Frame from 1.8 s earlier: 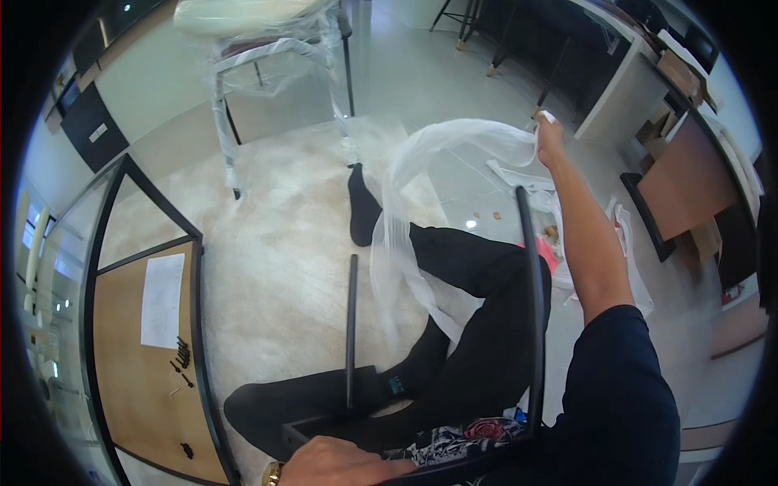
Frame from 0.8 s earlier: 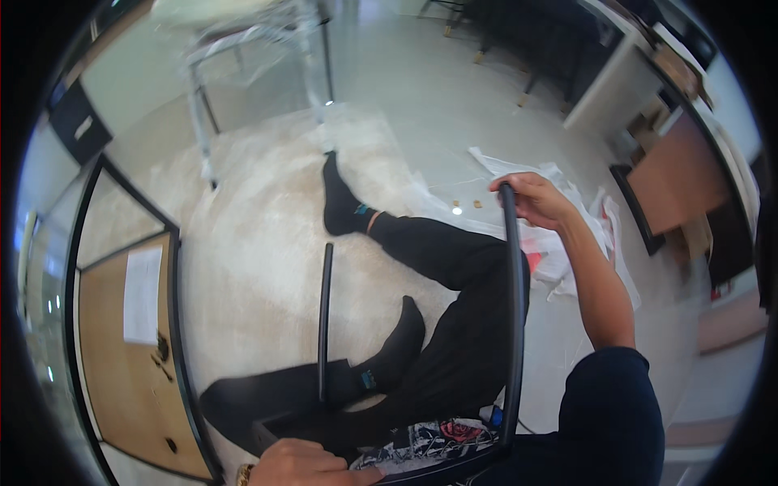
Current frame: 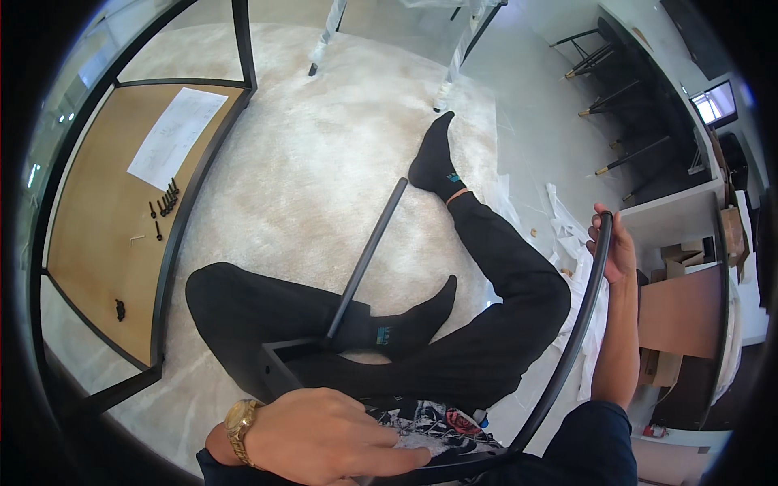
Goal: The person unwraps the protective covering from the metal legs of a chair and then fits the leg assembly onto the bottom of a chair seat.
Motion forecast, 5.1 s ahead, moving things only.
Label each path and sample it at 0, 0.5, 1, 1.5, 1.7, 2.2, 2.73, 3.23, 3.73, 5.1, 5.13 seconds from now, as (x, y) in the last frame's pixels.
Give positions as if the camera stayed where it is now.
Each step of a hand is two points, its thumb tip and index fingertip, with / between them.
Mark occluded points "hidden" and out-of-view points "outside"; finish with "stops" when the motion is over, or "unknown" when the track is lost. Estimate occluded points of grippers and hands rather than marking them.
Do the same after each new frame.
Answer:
black metal chair leg frame: (407, 474) (440, 470) (470, 464) (475, 464) (442, 472) (363, 477) (300, 459) (297, 401) (422, 238) (330, 147) (335, 141)
left hand: (367, 470)/(437, 450) outside/(418, 470) (358, 485)/(412, 466) (363, 483)/(409, 466) (382, 484)/(420, 465) (291, 460)/(343, 455) (250, 451)/(286, 436) (254, 373)/(269, 363) (343, 181)/(366, 167) (178, 328)/(162, 319) (193, 345)/(176, 337)
right hand: (622, 210)/(599, 209) (621, 214)/(601, 215) (619, 211)/(598, 215) (622, 209)/(601, 208) (621, 214)/(603, 211) (469, 183)/(455, 179) (414, 178)/(404, 184) (404, 184)/(392, 187) (510, 196)/(482, 180) (365, 167)/(379, 170) (369, 162)/(383, 166)

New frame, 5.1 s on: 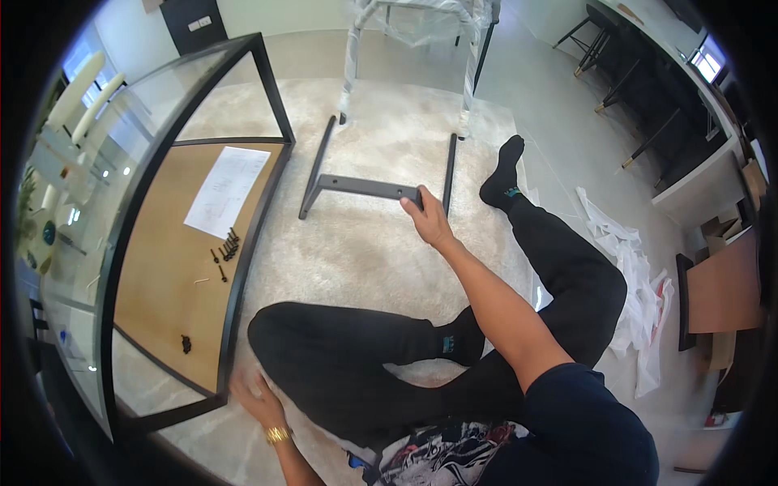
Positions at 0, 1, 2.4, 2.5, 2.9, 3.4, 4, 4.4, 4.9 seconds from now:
black metal chair leg frame: (368, 187) (380, 136) (367, 150) stops
chair back frame with cream backrest: (419, 10) (419, 10) (419, 10) outside outside outside outside outside outside
clear plastic bag: (423, 19) (423, 19) outside outside outside outside outside (518, 7) (651, 257)
left hand: (258, 374)/(242, 369) (327, 318)/(303, 317) (433, 14)/outside (443, 12)/(428, 2) (455, 21)/(432, 16) (459, 25)/(435, 20) (461, 26)/(441, 22) (452, 23)/(432, 18) (436, 22)/(421, 16)
right hand: (402, 199)/(415, 201) (412, 135)/(417, 152) outside outside outside unknown

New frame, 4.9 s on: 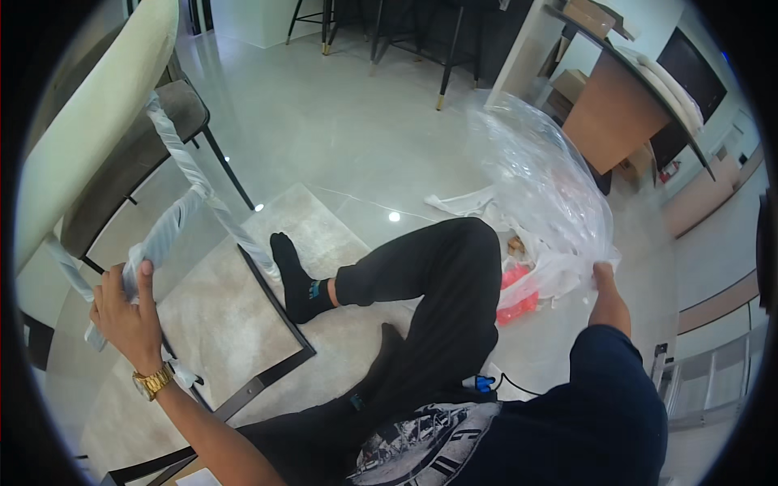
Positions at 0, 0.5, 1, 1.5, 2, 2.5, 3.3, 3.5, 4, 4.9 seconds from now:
chair back frame with cream backrest: (103, 134) (99, 153) (94, 153) (86, 170) stops
clear plastic bag: (547, 182) (542, 219) stops
white foam wrapping strip: (201, 185) (201, 185) (201, 185) (190, 166) (189, 168) (194, 169) (194, 167) (195, 165) (198, 165) (201, 168)
left hand: (153, 263)/(135, 268) (150, 249)/(133, 259) (158, 280)/(143, 284) (197, 330)/(169, 335) (199, 332)/(172, 336) (196, 331)/(169, 337) (196, 333)/(171, 339) (199, 335)/(174, 342) (196, 332)/(172, 339) (201, 340)/(177, 348)
right hand: (602, 268)/(603, 270) (503, 173)/(508, 151) (250, 195)/(245, 180) (166, 114)/(168, 92) (172, 114)/(165, 110) (171, 112)/(171, 104) (171, 117)/(169, 112) (170, 118)/(170, 109) (188, 144)/(187, 135) (177, 121)/(171, 117)

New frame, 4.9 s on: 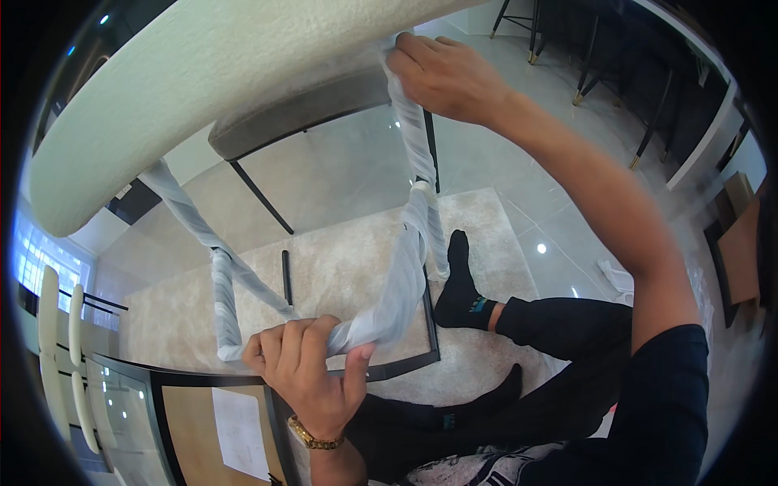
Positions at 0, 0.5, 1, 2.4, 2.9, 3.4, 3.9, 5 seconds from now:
white foam wrapping strip: (415, 136) (422, 136) (408, 141) (452, 128) (454, 122) (410, 129) (464, 168) (441, 177)
left hand: (376, 340)/(330, 328) (385, 359)/(338, 347) (385, 381)/(339, 370) (383, 380)/(340, 367) (379, 383)/(337, 369) (379, 377)/(336, 363) stops
right hand: (411, 74)/(406, 66) (505, 37)/(504, 38) (425, 69)/(416, 73) (482, 142)/(478, 131) (478, 95)/(470, 99) (426, 139)/(447, 103) (472, 160)/(469, 154) (455, 191)/(455, 196)

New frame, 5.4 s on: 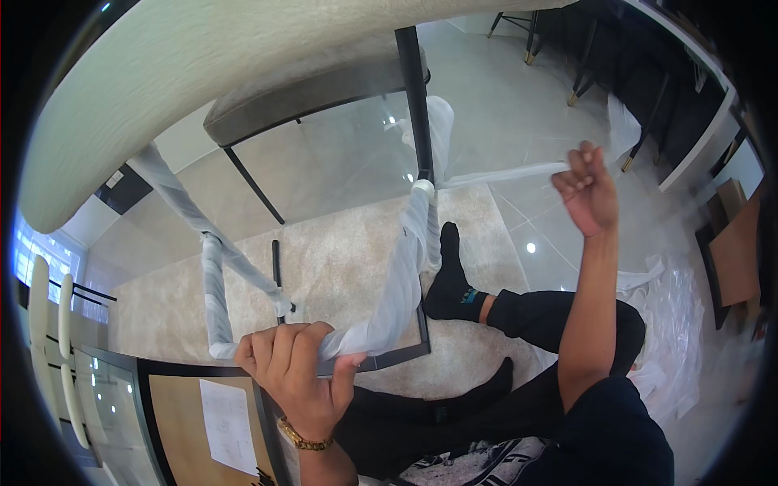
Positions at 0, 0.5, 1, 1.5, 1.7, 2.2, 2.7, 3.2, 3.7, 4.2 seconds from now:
chair back frame with cream backrest: (243, 55) (237, 55) (249, 34) (268, 20) (279, 10) (273, 22) (252, 28) (229, 42) (243, 32) (257, 25)
white foam wrapping strip: (498, 175) (438, 162) (399, 170) (464, 185) (459, 225) stops
white foam wrap with taped end: (397, 298) (397, 298) (397, 298) (397, 298) (397, 298) (403, 256) (443, 260) (407, 272) (413, 278) (393, 268)
left hand: (366, 350)/(322, 335) (365, 361)/(320, 347) (356, 366)/(313, 356) (347, 355)/(305, 347) (336, 326)/(297, 320) (338, 321)/(294, 313) (351, 339)/(308, 330) (354, 341)/(312, 329) (350, 321)/(311, 311) (350, 322)/(308, 313)
right hand: (587, 166)/(573, 163) (432, 183)/(427, 174) (394, 169)/(395, 183) (435, 197)/(435, 176) (416, 201)/(423, 183) (431, 202)/(432, 205) (432, 142)/(433, 133) (413, 212)/(418, 216) (466, 268)/(470, 274) (434, 209)/(440, 192)

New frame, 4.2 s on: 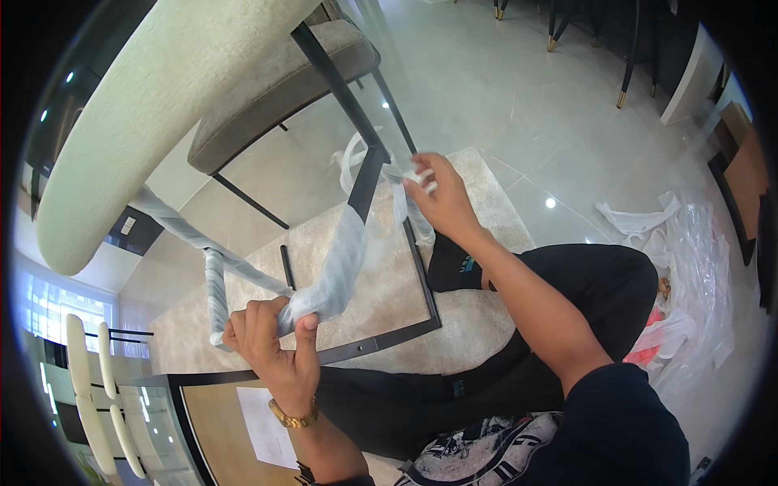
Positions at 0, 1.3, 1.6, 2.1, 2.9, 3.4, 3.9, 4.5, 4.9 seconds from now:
chair back frame with cream backrest: (176, 85) (186, 83) (179, 77) (185, 85) (193, 96) (198, 78) (191, 86) (201, 87) (204, 83)
white foam wrapping strip: (411, 207) (406, 190) (403, 186) (406, 187) (391, 183) (408, 194) (396, 183) (408, 226) (434, 229)
left hand: (319, 311)/(288, 308) (314, 316)/(281, 316) (315, 324)/(285, 324) (313, 339)/(281, 335) (303, 322)/(273, 321) (299, 305)/(272, 306) (303, 314)/(276, 312) (300, 313)/(270, 310) (298, 309)/(265, 307)
right hand: (407, 186)/(412, 167) (398, 171)/(400, 170) (398, 164)/(401, 174) (415, 181)/(409, 171) (392, 193)/(395, 188) (434, 181)/(448, 187) (399, 189)/(416, 166) (398, 219)/(399, 212) (436, 210)/(433, 197)

